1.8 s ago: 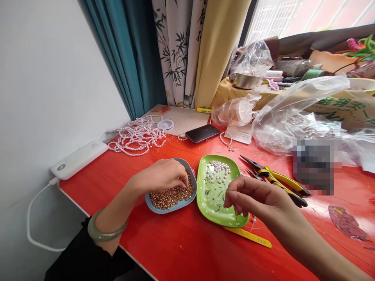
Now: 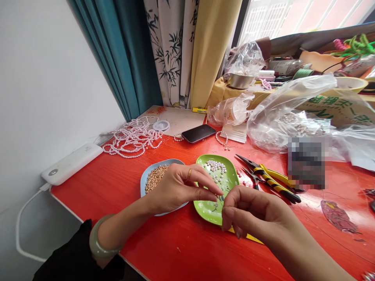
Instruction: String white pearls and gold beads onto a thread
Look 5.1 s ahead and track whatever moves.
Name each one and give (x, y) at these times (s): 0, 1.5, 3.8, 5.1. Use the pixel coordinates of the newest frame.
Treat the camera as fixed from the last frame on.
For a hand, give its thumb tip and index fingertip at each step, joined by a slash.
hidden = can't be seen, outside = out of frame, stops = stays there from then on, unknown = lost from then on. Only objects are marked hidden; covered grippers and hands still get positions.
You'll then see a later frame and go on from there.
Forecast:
right hand: (221, 212)/(230, 224) (227, 214)/(231, 220) (350, 170)/(333, 154) (355, 192)/(323, 174)

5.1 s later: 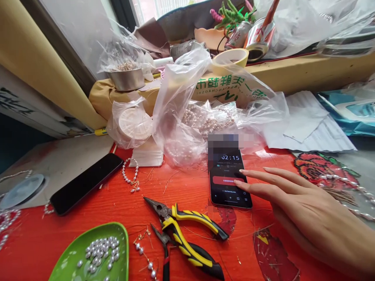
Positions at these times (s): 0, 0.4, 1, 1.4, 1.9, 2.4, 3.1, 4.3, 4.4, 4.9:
right hand: (270, 199)/(235, 186) (269, 191)/(240, 182) unknown

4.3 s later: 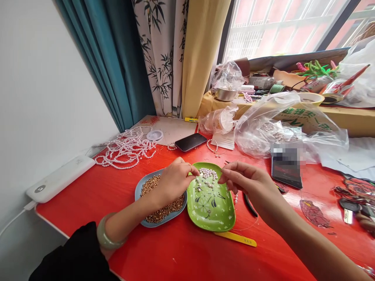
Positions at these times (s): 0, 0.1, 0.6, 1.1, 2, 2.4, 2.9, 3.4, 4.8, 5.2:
thread strung with pearls and gold beads: (236, 197) (237, 198) (237, 199) hidden hidden hidden hidden hidden (230, 207) (229, 209)
white pearl: hidden hidden hidden (207, 178) (211, 189) (210, 188) (212, 191) (212, 186) hidden hidden
left hand: (197, 176)/(201, 177) (195, 179)/(201, 181) (201, 192)/(203, 196) (207, 177)/(205, 175) (210, 188)/(209, 184) (210, 189)/(208, 184) (212, 193)/(212, 188) (210, 186)/(217, 182) (172, 203)/(177, 209) (175, 202)/(177, 209)
right hand: (221, 170)/(223, 179) (223, 168)/(224, 176) (219, 173)/(222, 181) (217, 190)/(221, 203) (221, 195)/(216, 207) (221, 193)/(216, 204) (221, 194)/(216, 205) (211, 188)/(206, 188) (213, 186)/(212, 198) (210, 189)/(211, 200)

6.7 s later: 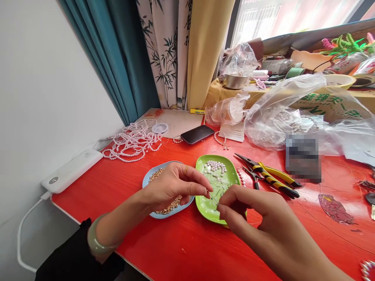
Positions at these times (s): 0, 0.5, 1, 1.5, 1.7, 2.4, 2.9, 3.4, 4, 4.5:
thread strung with pearls and gold beads: (241, 179) (240, 176) (253, 198) (261, 200) (263, 197) (265, 206) hidden hidden (258, 190) (258, 196)
white pearl: hidden hidden hidden hidden hidden (224, 169) (226, 174) (228, 187) (230, 184) hidden
left hand: (211, 192)/(210, 190) (211, 187)/(208, 184) (203, 171)/(202, 167) (210, 173)/(209, 171) (210, 172)/(209, 174) (224, 169)/(222, 166) (227, 175)/(226, 171) (228, 187)/(232, 181) (227, 184)/(236, 180) (222, 173)/(226, 169)
right hand: (220, 206)/(224, 225) (214, 194)/(214, 209) (240, 161)/(236, 158) (253, 166)/(248, 170) (253, 163)/(249, 172) (249, 177)/(244, 190) (237, 188)/(236, 205) (232, 188)/(231, 204) (229, 184)/(224, 191) (234, 184)/(232, 194)

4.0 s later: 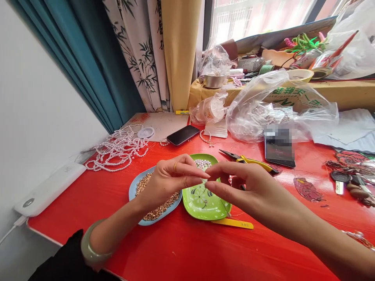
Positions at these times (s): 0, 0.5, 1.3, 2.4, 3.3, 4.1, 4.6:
thread strung with pearls and gold beads: (230, 182) (231, 188) (231, 199) hidden (222, 166) (239, 179) (249, 188)
small gold bead: hidden hidden hidden (188, 173) (195, 183) (198, 175) hidden
left hand: (204, 180)/(210, 175) (201, 171)/(206, 166) (163, 189)/(172, 195) (188, 173)/(189, 172) (198, 183)/(194, 181) (201, 175)/(200, 175) (172, 186)/(175, 191)
right hand: (205, 180)/(203, 187) (210, 179)/(210, 189) (215, 172)/(209, 181) (207, 188)/(203, 198) (207, 193)/(207, 208) (201, 183)/(197, 185) (243, 159)/(240, 168)

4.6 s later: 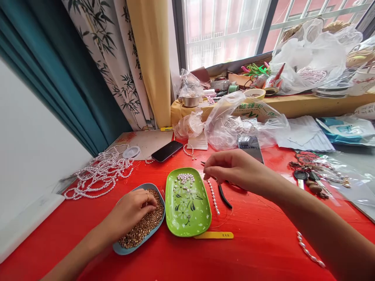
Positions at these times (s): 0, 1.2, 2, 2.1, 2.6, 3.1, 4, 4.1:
thread strung with pearls and gold beads: (213, 197) (214, 198) (202, 185) (201, 183) (193, 176) (194, 176) (193, 208) (192, 208)
white pearl: hidden (186, 180) (172, 186) (173, 186) (173, 189) (174, 190) (172, 195) (172, 196)
left hand: (155, 205)/(158, 209) (185, 181)/(184, 182) (172, 186)/(168, 185) (172, 188)/(170, 185) (174, 191)/(173, 183) (176, 193)/(173, 188) (175, 199)/(168, 195) (175, 200)/(169, 196)
right hand: (207, 171)/(206, 179) (202, 174)/(202, 183) (187, 189)/(185, 201) (187, 190)/(185, 201) (190, 191)/(186, 200) (187, 191)/(183, 200) (175, 191)/(174, 198) (175, 192)/(174, 198)

